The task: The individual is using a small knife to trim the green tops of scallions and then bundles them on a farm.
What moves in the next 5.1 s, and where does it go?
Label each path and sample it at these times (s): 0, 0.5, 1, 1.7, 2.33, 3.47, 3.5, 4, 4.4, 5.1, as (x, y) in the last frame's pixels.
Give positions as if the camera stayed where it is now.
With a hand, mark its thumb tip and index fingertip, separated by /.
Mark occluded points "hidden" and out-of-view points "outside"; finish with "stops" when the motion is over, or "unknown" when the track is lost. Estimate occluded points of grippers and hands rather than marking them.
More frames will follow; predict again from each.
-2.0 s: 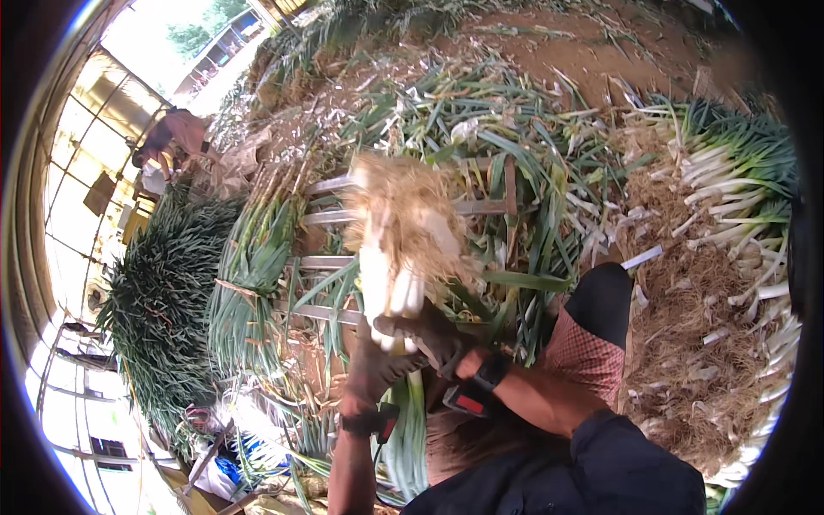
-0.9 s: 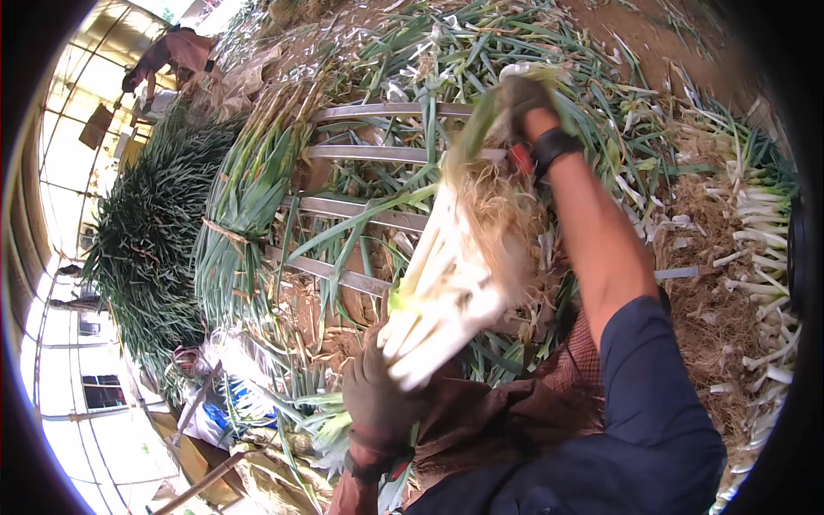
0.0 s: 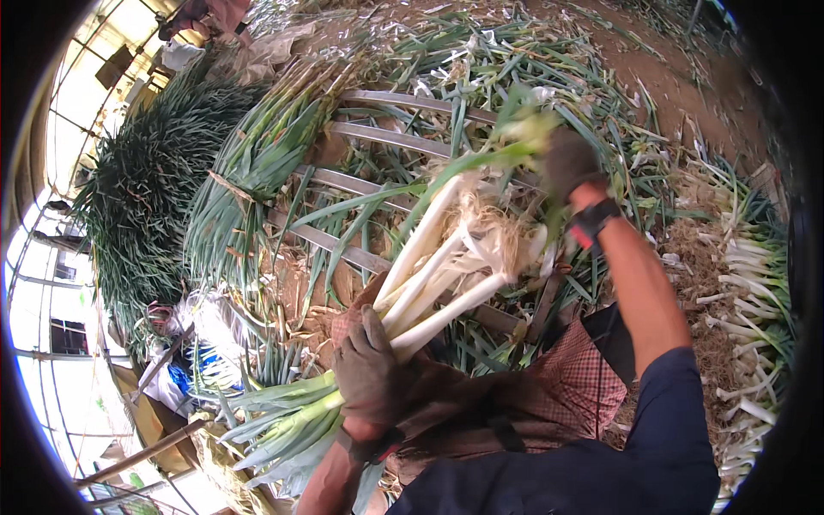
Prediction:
bunch of white-stalked scallions: (393, 322) (407, 335) (402, 347) (399, 343) (389, 344) (315, 350) (312, 357) (318, 351) (327, 346) (352, 339)
handful of peeled scallion leaves: (525, 135) (483, 197) (471, 233) (532, 134) hidden hidden hidden hidden hidden hidden
loose scallion skins and leaves: hidden hidden hidden hidden (558, 121) (517, 176) stops
left hand: (410, 350)/(363, 305) (420, 356)/(397, 311) (400, 355)/(412, 316) (393, 364)/(403, 327) (406, 369)/(375, 328) (339, 395)/(323, 366) (339, 396)/(324, 368) (346, 382)/(330, 349) (361, 377)/(336, 334) (366, 367)/(376, 336)
right hand: (543, 154)/(546, 148) (471, 276)/(500, 237) (470, 305)/(475, 284) (481, 297)/(495, 277) (576, 63)/(574, 52) (411, 249)/(405, 189) (400, 248)/(393, 196) (396, 245)/(383, 174) (431, 254)/(427, 188) (444, 178)/(424, 140)

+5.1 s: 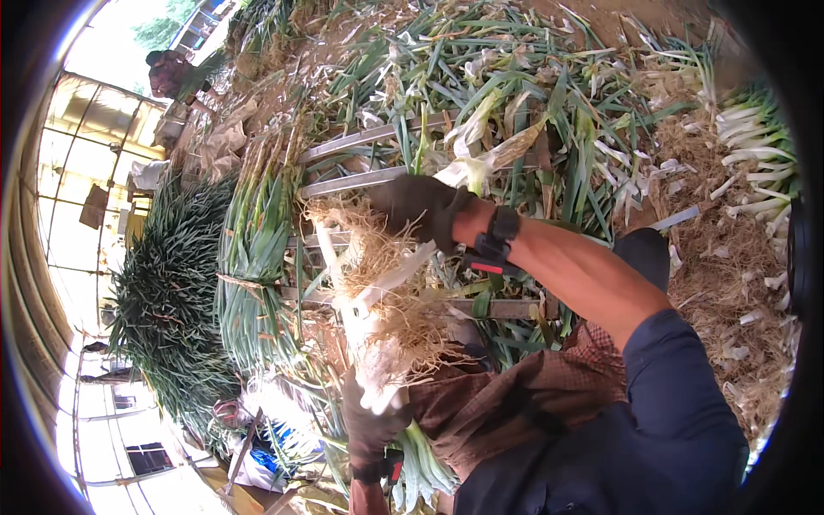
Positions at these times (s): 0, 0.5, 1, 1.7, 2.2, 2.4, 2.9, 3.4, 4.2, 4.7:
bunch of white-stalked scallions: (380, 380) (439, 345) (457, 331) (458, 361) (657, 312) (769, 374) hidden hidden hidden hidden
left hand: (402, 399)/(399, 370) (462, 369)/(422, 316) (585, 381)/(580, 339) (548, 315)/(543, 284) (680, 320)/(679, 284) (752, 340)/(757, 300) unknown
right hand: (398, 208)/(366, 183) (467, 357)/(379, 327) (528, 314)/(508, 265) (518, 378)/(485, 320) (595, 359)/(605, 286) unknown

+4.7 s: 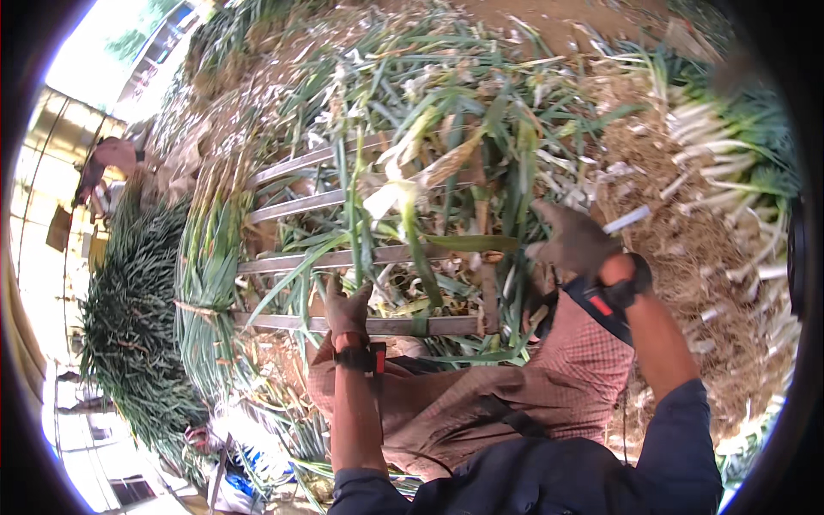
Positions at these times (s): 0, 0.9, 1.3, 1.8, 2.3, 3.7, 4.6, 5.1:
tied bundle of unpeeled scallions: (210, 273) (210, 273) (210, 273) (210, 273) (210, 273) (207, 274) (222, 267) (256, 287)
left hand: (368, 287)/(335, 273) (350, 201)/(342, 207) (435, 195)/(438, 190) (330, 253)/(305, 235) (359, 298)/(359, 281) (222, 305)/(217, 306) (266, 299)/(266, 301) (295, 396)/(297, 389)
right hand: (536, 244)/(534, 201) (459, 177)/(480, 164) (423, 193)/(435, 180) (474, 146)/(469, 122) (454, 291)/(452, 277) (428, 269)/(426, 241) (418, 274)/(423, 253) (364, 236)/(373, 223)

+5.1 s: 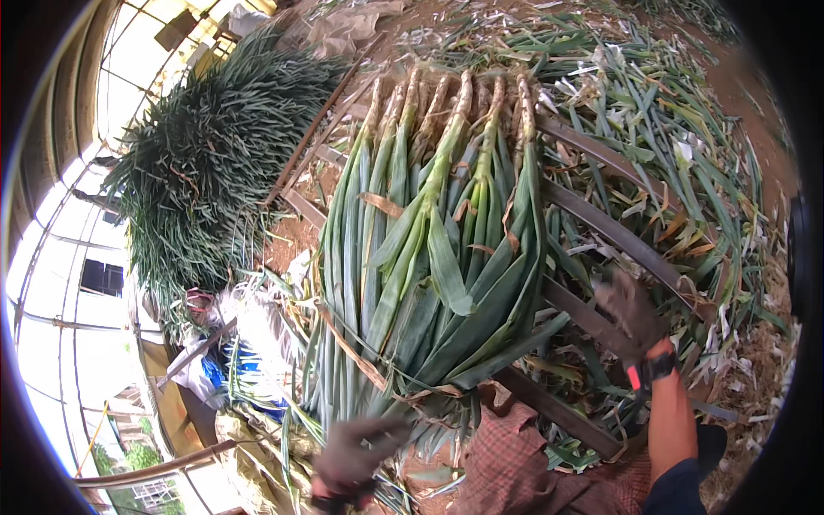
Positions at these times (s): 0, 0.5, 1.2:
tied bundle of unpeeled scallions: (425, 251) (433, 248) (484, 267)
left hand: (404, 440)/(404, 421) (362, 202)/(349, 194) (394, 199)/(409, 211)
right hand: (601, 294)/(602, 275) (495, 207)/(519, 214) (558, 285)/(552, 279)

